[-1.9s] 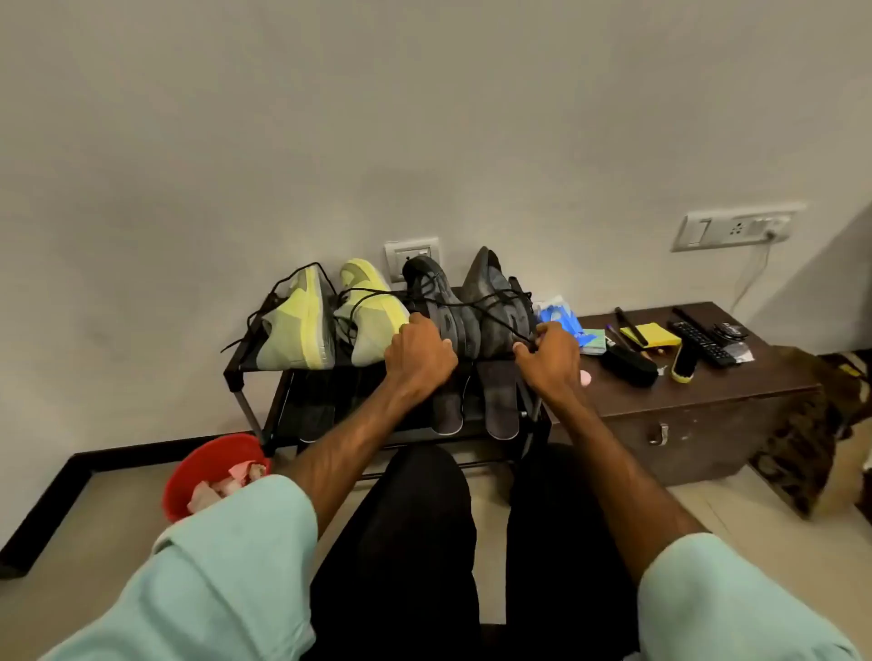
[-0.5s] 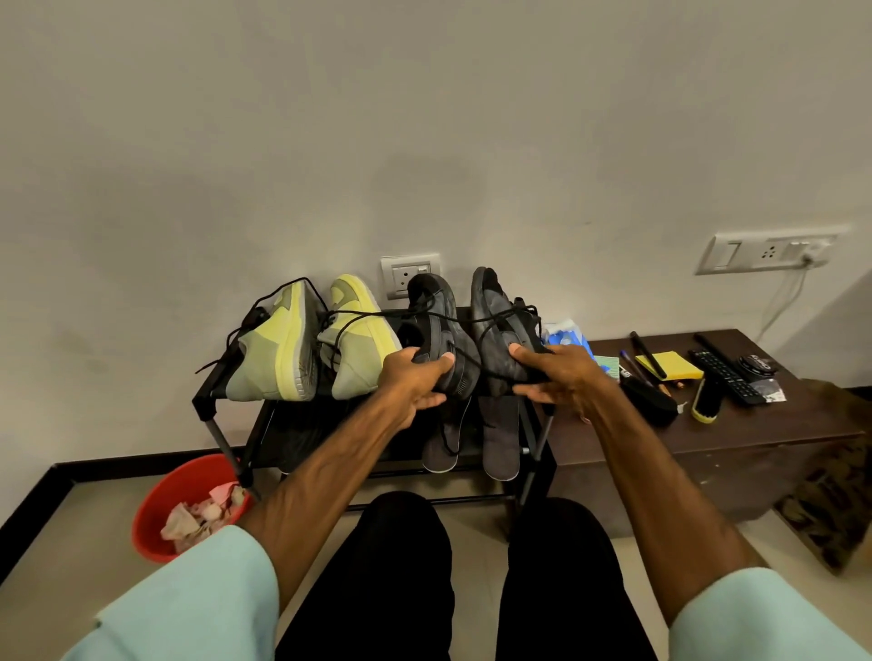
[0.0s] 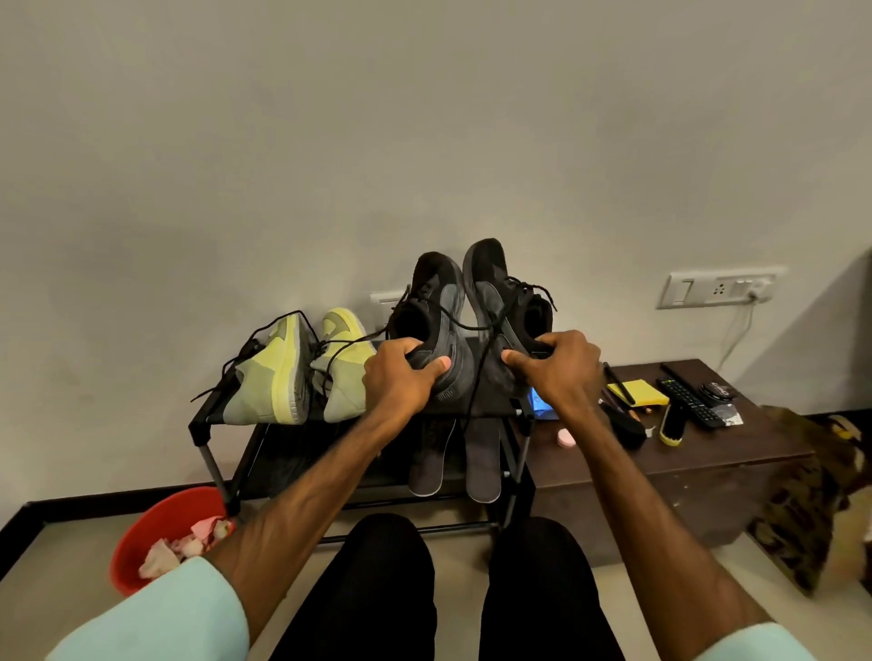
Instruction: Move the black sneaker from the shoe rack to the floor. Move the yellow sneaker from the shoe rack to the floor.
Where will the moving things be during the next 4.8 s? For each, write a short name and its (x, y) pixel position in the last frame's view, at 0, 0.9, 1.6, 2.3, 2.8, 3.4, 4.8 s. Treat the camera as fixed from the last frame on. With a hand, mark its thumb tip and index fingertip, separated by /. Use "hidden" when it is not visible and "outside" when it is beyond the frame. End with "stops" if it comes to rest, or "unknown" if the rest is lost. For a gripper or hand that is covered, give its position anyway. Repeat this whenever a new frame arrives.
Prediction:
black sneaker: (433, 320) (604, 377) (691, 589) (639, 595) (627, 610) (635, 625) (620, 621)
black sneaker: (504, 311) (711, 407) (761, 629) (701, 652) outside outside outside
left hand: (449, 355)/(431, 355) (622, 430)/(592, 413) (704, 625)/(676, 584) (638, 646)/(634, 621) outside/(632, 650) outside (501, 412)/(506, 407)
right hand: (504, 347)/(532, 345) (654, 447)/(703, 457) (718, 633)/(755, 630) outside outside outside (514, 440)/(501, 428)

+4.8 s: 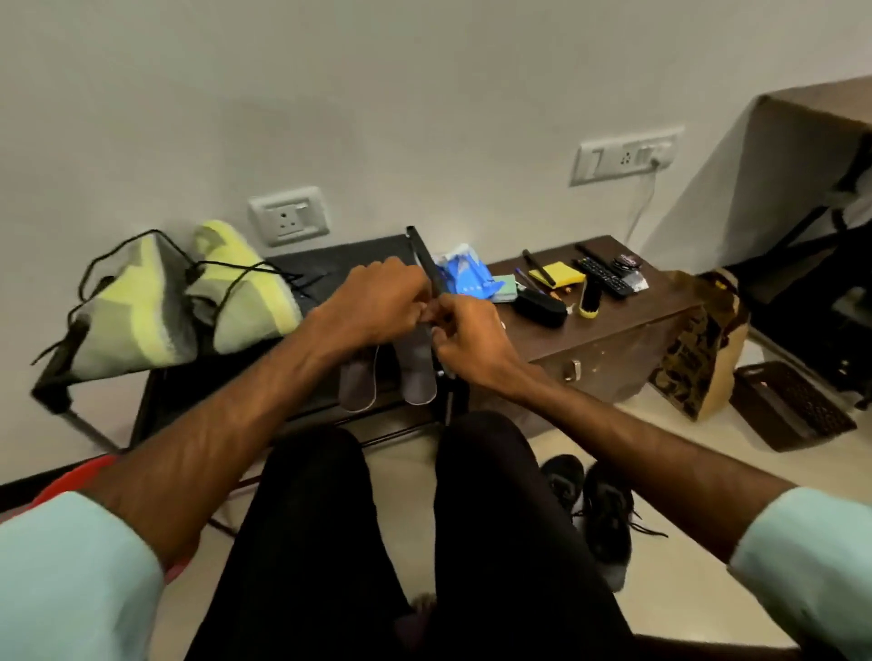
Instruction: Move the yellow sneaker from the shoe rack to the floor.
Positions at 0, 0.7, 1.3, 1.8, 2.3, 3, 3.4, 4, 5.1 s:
yellow and grey sneaker: (136, 313) (168, 299) (168, 314) (167, 303) (213, 306) (213, 307) (161, 313) outside outside
yellow and grey sneaker: (243, 289) (234, 280) (241, 275) (251, 262) (268, 290) (273, 292) (242, 289) outside outside
left hand: (426, 305)/(432, 300) (162, 355)/(112, 296) (160, 363)/(89, 361) (154, 347)/(118, 342) (200, 325)/(160, 296) (233, 333)/(197, 318) (184, 360)/(133, 363) outside outside
right hand: (445, 334)/(429, 324) (244, 350)/(245, 294) (250, 353)/(212, 304) (267, 322)/(247, 284) (254, 312)/(264, 271) (267, 336)/(269, 288) (244, 351)/(242, 305) outside outside

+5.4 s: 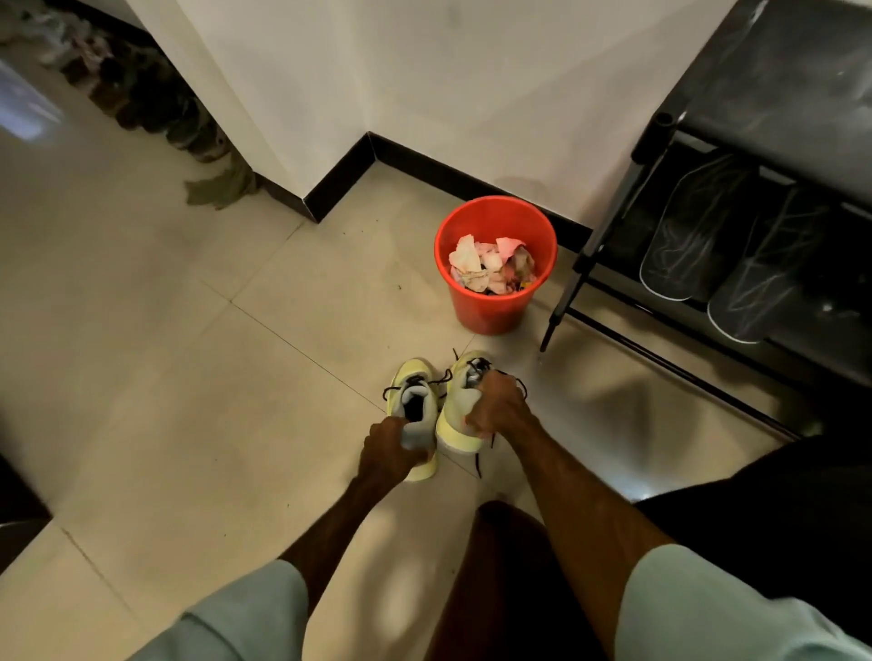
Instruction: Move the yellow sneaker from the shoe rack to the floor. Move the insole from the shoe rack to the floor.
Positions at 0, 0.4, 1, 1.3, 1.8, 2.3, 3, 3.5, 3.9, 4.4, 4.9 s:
yellow and grey sneaker: (414, 412) (446, 393) (450, 396) (457, 411) stops
yellow and grey sneaker: (465, 402) (500, 391) (498, 397) (494, 409) stops
black insole with chalk marks: (692, 229) (692, 229) (692, 229) (692, 229) (692, 229) (707, 237) (689, 263) (568, 311) (635, 341) (617, 430) (596, 428)
black insole with chalk marks: (770, 266) (770, 266) (770, 266) (770, 266) (770, 266) (777, 281) (757, 288) (693, 345) (819, 368) (711, 453) (669, 437)
left hand: (434, 458)/(411, 437) (451, 447)/(434, 427) (432, 440)/(426, 439) (450, 422)/(447, 435) (565, 320)/(570, 327) (683, 283)/(650, 290) (642, 331)/(630, 319) (496, 428)/(504, 377) (535, 464)/(560, 408) (539, 522)/(550, 471) (570, 481)/(561, 470)
right hand: (464, 421)/(480, 394) (496, 394)/(503, 383) (484, 408)/(491, 397) (487, 399)/(487, 396) (606, 330)/(597, 337) (745, 328)/(734, 352) (678, 341)/(676, 341) (569, 452)/(577, 424) (621, 498)/(622, 457) (622, 542)/(607, 501) (628, 476)/(622, 469)

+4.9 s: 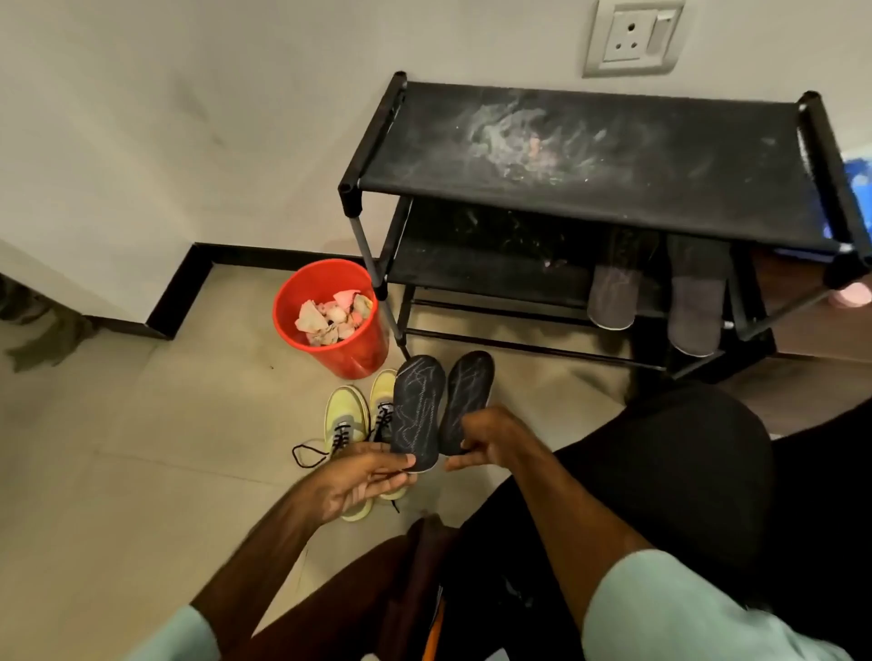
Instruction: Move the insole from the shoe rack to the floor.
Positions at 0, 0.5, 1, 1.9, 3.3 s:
black insole with chalk marks: (417, 412) (442, 396) (452, 398) (464, 415) hidden
black insole with chalk marks: (467, 395) (493, 389) (490, 398) (497, 416) hidden
left hand: (416, 463)/(417, 458) (441, 445)/(439, 438) (448, 458)/(449, 455) (512, 357)/(508, 358) (646, 309)/(618, 334)
right hand: (457, 438)/(452, 434) (493, 413)/(489, 411) (486, 445)/(490, 448) (497, 335)/(503, 338) (716, 335)/(721, 358)

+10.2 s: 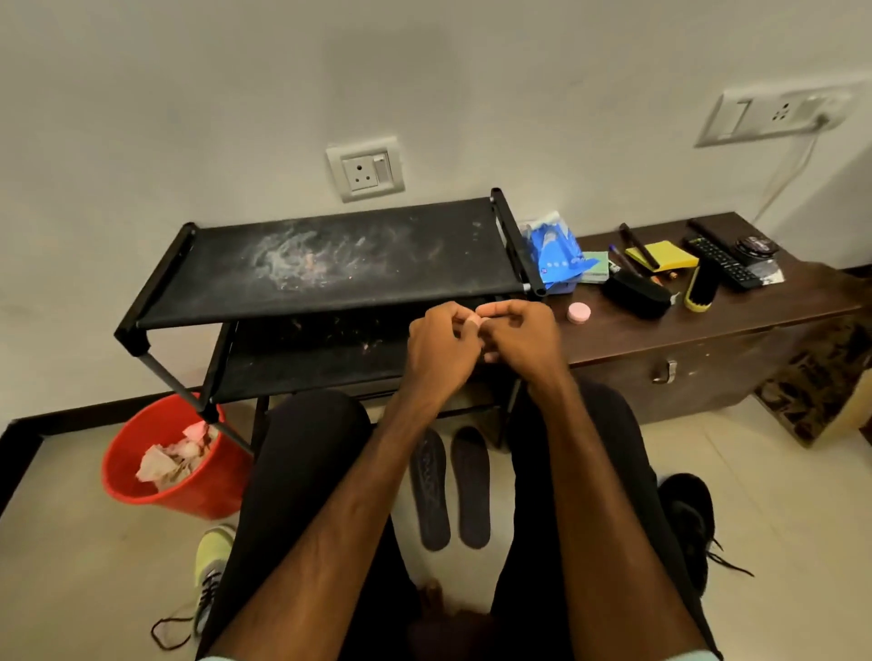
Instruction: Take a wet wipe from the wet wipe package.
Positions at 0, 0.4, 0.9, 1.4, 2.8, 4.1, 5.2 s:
blue wet wipe package: (556, 252) (556, 252) (556, 252) (552, 256) (552, 218) (570, 209) (559, 218)
left hand: (470, 318)/(477, 322) (530, 253)/(539, 248) (536, 211)/(550, 206) (548, 224)/(552, 217) (557, 211)/(530, 198) (558, 210)/(552, 214) (549, 207)/(539, 215)

